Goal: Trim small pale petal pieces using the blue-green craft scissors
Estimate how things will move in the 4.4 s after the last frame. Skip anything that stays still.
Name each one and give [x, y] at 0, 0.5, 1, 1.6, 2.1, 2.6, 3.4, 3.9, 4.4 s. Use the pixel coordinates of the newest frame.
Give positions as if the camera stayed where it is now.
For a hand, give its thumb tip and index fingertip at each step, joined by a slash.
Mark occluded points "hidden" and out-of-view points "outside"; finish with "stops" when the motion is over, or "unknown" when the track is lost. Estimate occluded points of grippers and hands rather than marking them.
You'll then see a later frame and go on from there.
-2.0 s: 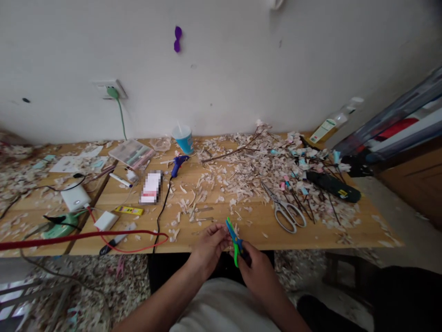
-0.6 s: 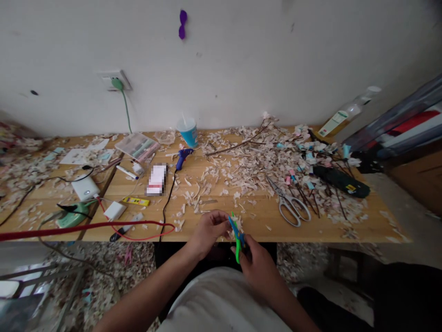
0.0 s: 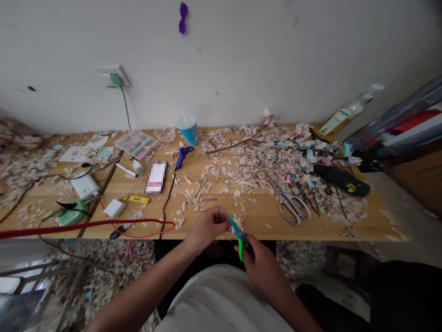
right hand: [245, 248]/[240, 244] [243, 249]/[240, 243] [244, 248]/[241, 242] [243, 248]/[241, 242] [243, 248]/[240, 241] [244, 249]/[242, 246] [245, 249]/[241, 249] [240, 248]/[242, 239] [235, 250]/[237, 247]

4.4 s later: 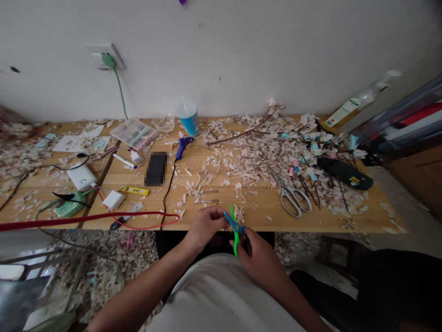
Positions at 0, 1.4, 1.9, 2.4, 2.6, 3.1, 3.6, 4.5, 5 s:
small pale petal piece: [227, 219] [226, 217] [225, 217] [222, 220] [224, 218] [221, 223] [219, 219] [220, 216] [220, 213]
left hand: [235, 221]/[231, 219] [231, 224]/[227, 221] [224, 225]/[227, 219] [224, 226]/[226, 224] [227, 226]/[227, 224] [224, 231]/[227, 225] [221, 228]/[225, 226] [221, 224]/[225, 219] [224, 220]/[225, 218]

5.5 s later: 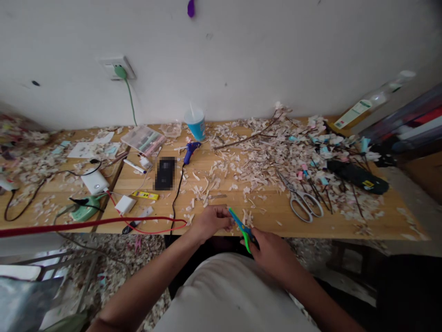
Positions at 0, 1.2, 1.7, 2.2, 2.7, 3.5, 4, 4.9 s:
blue-green craft scissors: [244, 231] [249, 256] [267, 258] [283, 245] [284, 234] [229, 213] [230, 217] [246, 211]
small pale petal piece: hidden hidden hidden [245, 179] [234, 184] [218, 200] [224, 199] [234, 210]
left hand: [237, 223]/[233, 223] [249, 262]/[256, 228] [280, 259]/[286, 275] [247, 190]/[249, 192] [240, 183]/[236, 187] [221, 198]/[218, 199] [226, 198]/[222, 198] [233, 213]/[230, 210]
right hand: [248, 241]/[249, 242] [248, 260]/[238, 250] [261, 271]/[259, 274] [275, 252]/[270, 246] [274, 241]/[271, 236] [229, 224]/[228, 214] [229, 229]/[228, 218] [238, 215]/[248, 202]

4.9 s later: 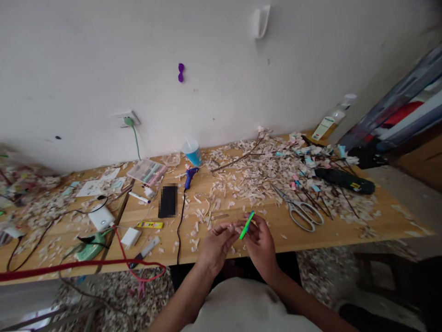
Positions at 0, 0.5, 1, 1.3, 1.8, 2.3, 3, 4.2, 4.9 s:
blue-green craft scissors: [247, 226] [235, 239] [231, 239] [230, 235] [232, 234] [234, 243] [236, 241] [236, 246] [237, 245]
small pale petal piece: [235, 226] [224, 222] [224, 220] [223, 220] [226, 221] [228, 227] stops
left hand: [234, 229]/[231, 227] [226, 223]/[220, 221] [226, 220]/[221, 220] [226, 222]/[224, 220] [228, 222]/[225, 223] [231, 226]/[228, 226] [237, 227]/[232, 228] stops
right hand: [240, 231]/[247, 217] [234, 248]/[233, 236] [231, 249]/[229, 238] [232, 247]/[228, 240] [233, 245]/[229, 247] [233, 251]/[232, 248] [232, 250]/[230, 247] [235, 255]/[235, 255] [239, 256]/[236, 252]

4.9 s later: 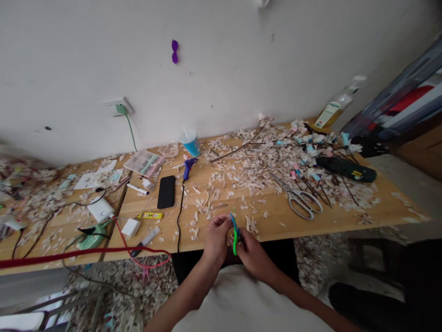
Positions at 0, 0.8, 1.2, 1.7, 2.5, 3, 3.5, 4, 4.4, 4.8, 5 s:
left hand: [233, 219]/[230, 217] [234, 217]/[233, 220] [233, 215]/[234, 219] [232, 216]/[231, 217] [233, 219]/[233, 221] [233, 220]/[233, 223] [233, 220]/[233, 224] [232, 222]/[232, 225] [229, 226]/[230, 229] stops

